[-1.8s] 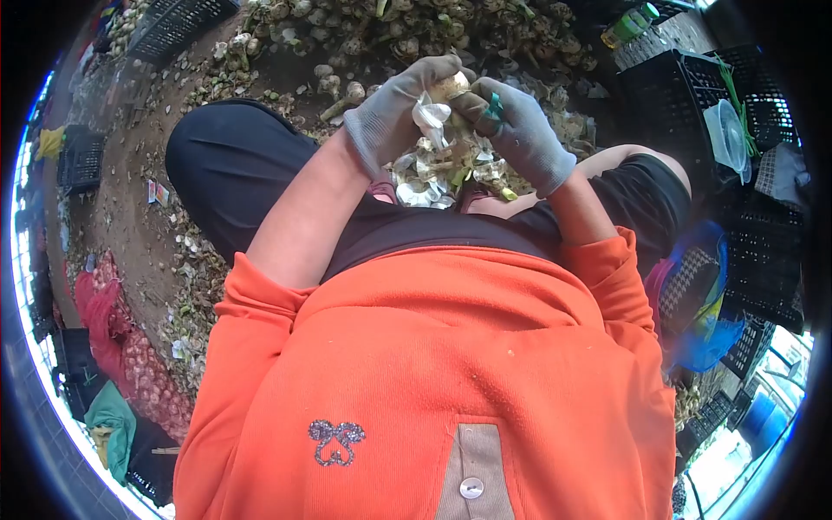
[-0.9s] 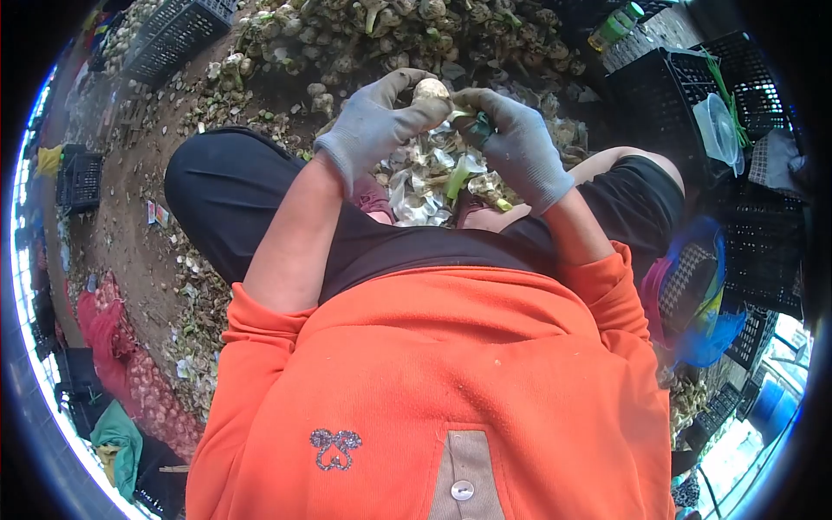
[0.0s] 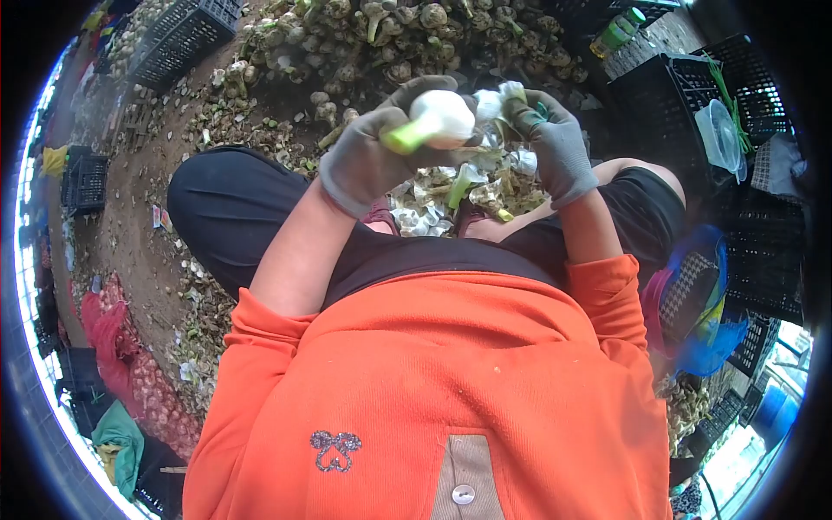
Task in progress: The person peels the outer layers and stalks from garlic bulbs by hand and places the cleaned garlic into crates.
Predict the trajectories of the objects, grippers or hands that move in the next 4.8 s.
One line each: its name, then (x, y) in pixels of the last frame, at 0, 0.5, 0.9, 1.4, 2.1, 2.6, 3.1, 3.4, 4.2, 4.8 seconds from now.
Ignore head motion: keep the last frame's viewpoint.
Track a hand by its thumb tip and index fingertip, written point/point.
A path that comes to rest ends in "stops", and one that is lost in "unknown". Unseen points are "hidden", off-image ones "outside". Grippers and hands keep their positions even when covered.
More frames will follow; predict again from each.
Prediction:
garlic bulb with bent green stalk: (441, 118) (427, 110) (455, 118) (429, 100) (394, 86) (373, 105) (398, 133) (398, 129) (412, 115) (425, 126)
left hand: (414, 124)/(451, 99) (410, 99)/(442, 77) (442, 107)/(462, 91) (407, 86)/(437, 90) (370, 83)/(398, 74) (351, 73)/(376, 74) (397, 97)/(414, 97) (398, 95)/(412, 108) (377, 77)/(419, 87) (359, 64)/(402, 65)
right hand: (514, 105)/(504, 94) (472, 133)/(471, 110) (474, 157)/(484, 144) (467, 149)/(467, 117) (400, 173)/(393, 161) (487, 84)/(487, 86) (412, 151)/(403, 123) (411, 147)/(409, 135) (409, 131)/(414, 107) (432, 123)/(416, 126)

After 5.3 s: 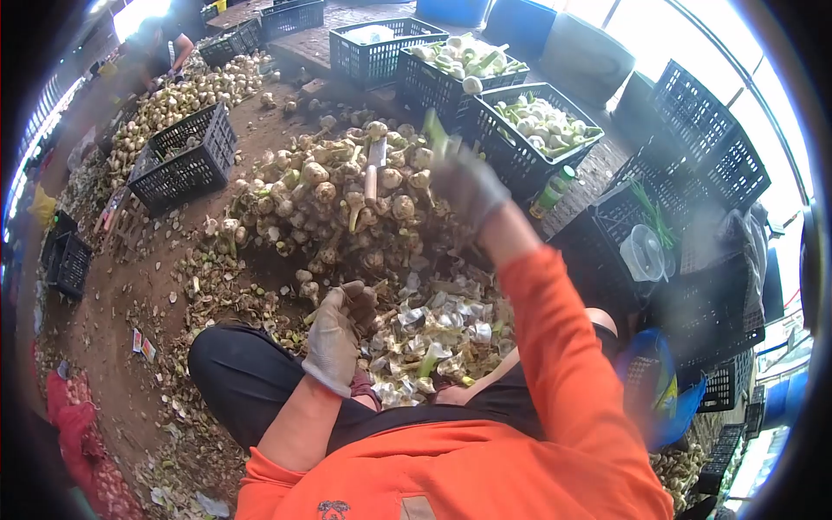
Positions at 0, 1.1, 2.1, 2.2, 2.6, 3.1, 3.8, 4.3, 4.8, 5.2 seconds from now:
garlic bulb with long green stalk: hidden hidden (400, 316) (416, 325) (429, 339) (430, 326) (430, 332) (424, 332) (422, 327) (400, 315)
left hand: (335, 292)/(360, 286) (313, 290)/(330, 280) (395, 293)/(402, 308) (418, 308)/(414, 316) (425, 319)/(440, 339) (432, 323)/(432, 313) (430, 353)/(434, 317) (424, 347)/(420, 317) (421, 340)/(426, 313) (406, 328)/(407, 297)
right hand: (463, 153)/(452, 153) (431, 326)/(432, 318) (415, 322)/(413, 327) (424, 329)/(426, 339) (442, 348)/(427, 343) (442, 343)/(445, 332) (448, 333)/(446, 323) (448, 328)/(440, 327) (457, 319)/(448, 315) (452, 325)/(450, 314)

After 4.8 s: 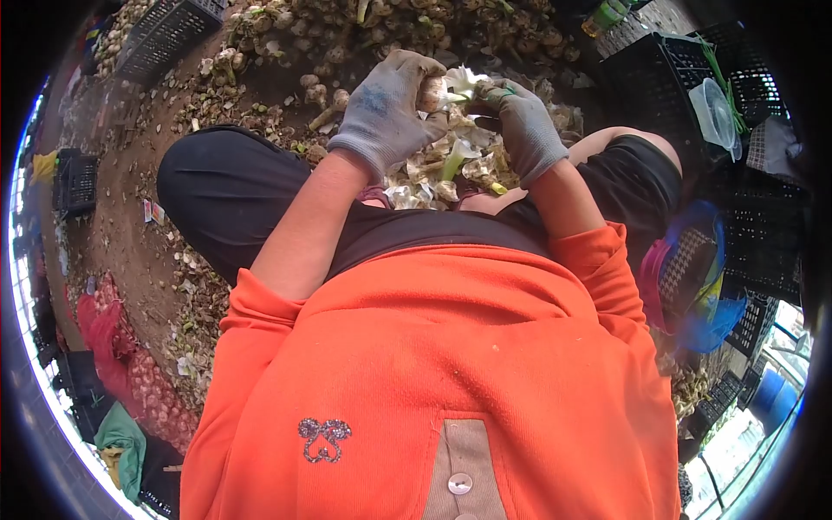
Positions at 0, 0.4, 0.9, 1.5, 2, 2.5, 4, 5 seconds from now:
garlic bulb with long green stalk: (435, 92) (401, 67) (423, 95) (414, 72) (425, 99) (405, 60) (294, 74) (390, 112)
left hand: (433, 105)/(438, 67) (409, 84)/(411, 46) (411, 102)/(434, 67) (384, 79)/(414, 62) (403, 88)/(439, 84) (384, 56)/(411, 54) (268, 53)/(291, 39) (406, 63)/(415, 68)
right hand: (485, 89)/(474, 86) (480, 103)/(478, 93) (442, 108)/(432, 110) (486, 97)/(481, 90) (458, 106)/(445, 85) (428, 151)/(424, 143) (415, 96)/(413, 89) (443, 87)/(436, 94)

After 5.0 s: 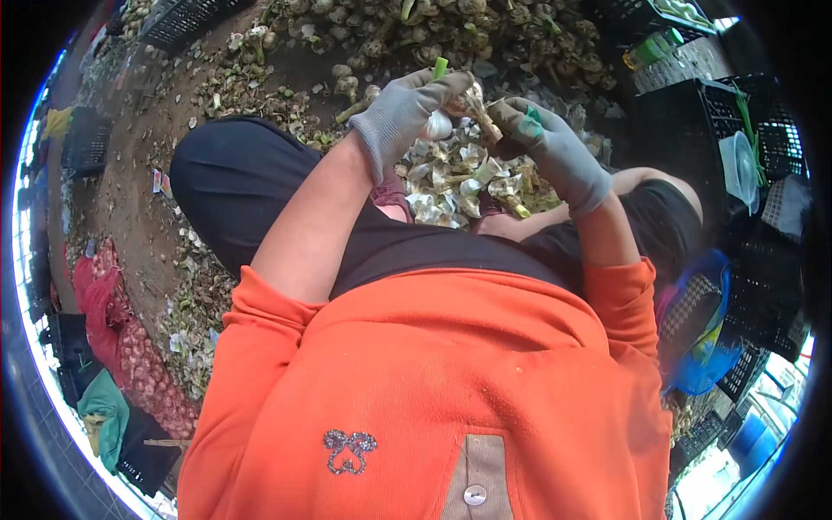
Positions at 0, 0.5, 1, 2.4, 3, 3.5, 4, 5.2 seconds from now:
garlic bulb with long green stalk: (435, 125) (442, 157) (449, 155) (446, 145) (459, 150) (459, 148) (472, 154) (452, 156)
garlic bulb with short green stalk: (465, 97) (482, 142) (496, 113) (495, 113) (499, 121) (501, 127) (521, 116) (508, 122)
left hand: (462, 77)/(467, 82) (490, 123)/(491, 129) (499, 115)/(497, 98) (465, 111)/(481, 106) (489, 109)/(502, 109) (477, 95)/(500, 114) (511, 117)/(510, 92) (493, 105)/(507, 117)
right hand: (498, 110)/(486, 114) (505, 157)/(505, 152) (511, 143)/(506, 125) (533, 142)/(531, 122) (541, 132)/(526, 144) (520, 139)/(521, 143) (527, 145)/(507, 137) (560, 126)/(533, 129)

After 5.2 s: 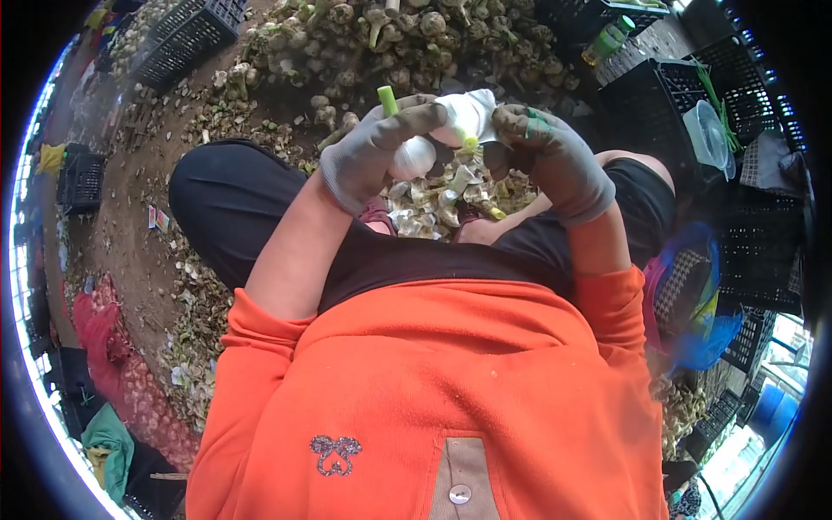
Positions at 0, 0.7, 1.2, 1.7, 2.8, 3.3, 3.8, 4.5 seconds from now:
garlic bulb with long green stalk: (411, 156) (407, 149) (422, 145) (425, 148) (406, 128) (494, 129) hidden hidden
garlic bulb with short green stalk: (456, 120) (438, 106) (456, 101) (457, 101) (405, 90) (505, 115) hidden hidden
garlic bulb with pale stalk: (348, 121) (348, 121) (348, 121) (348, 121) (348, 121) (348, 121) (361, 121) (376, 121)
left hand: (437, 105)/(457, 117) (414, 95)/(448, 103) (437, 111)/(460, 101) (437, 101)/(462, 96) (388, 79)/(415, 79) (492, 124)/(469, 62) (369, 84)/(374, 82) (388, 128)/(368, 108)
right hand: (502, 115)/(482, 123) (461, 128)/(460, 100) (472, 127)/(472, 110) (472, 130)/(476, 114) (495, 112)/(487, 108) (531, 106)/(497, 107) (554, 48)/(544, 46) (498, 115)/(497, 109)

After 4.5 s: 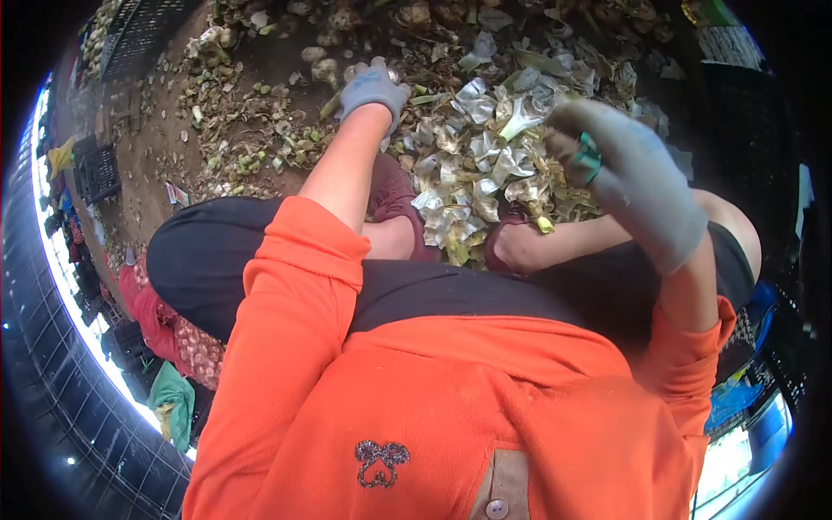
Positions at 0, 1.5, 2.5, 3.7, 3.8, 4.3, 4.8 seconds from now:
garlic bulb with pale stalk: (387, 78) (275, 306) hidden (318, 319) (325, 298) (365, 234) (392, 271)
left hand: (405, 88)/(375, 59) (266, 258)/(285, 274) (306, 209)/(324, 171) (285, 269)/(358, 232) (297, 242)/(365, 210) (406, 232)/(368, 141) (401, 286)/(392, 195)

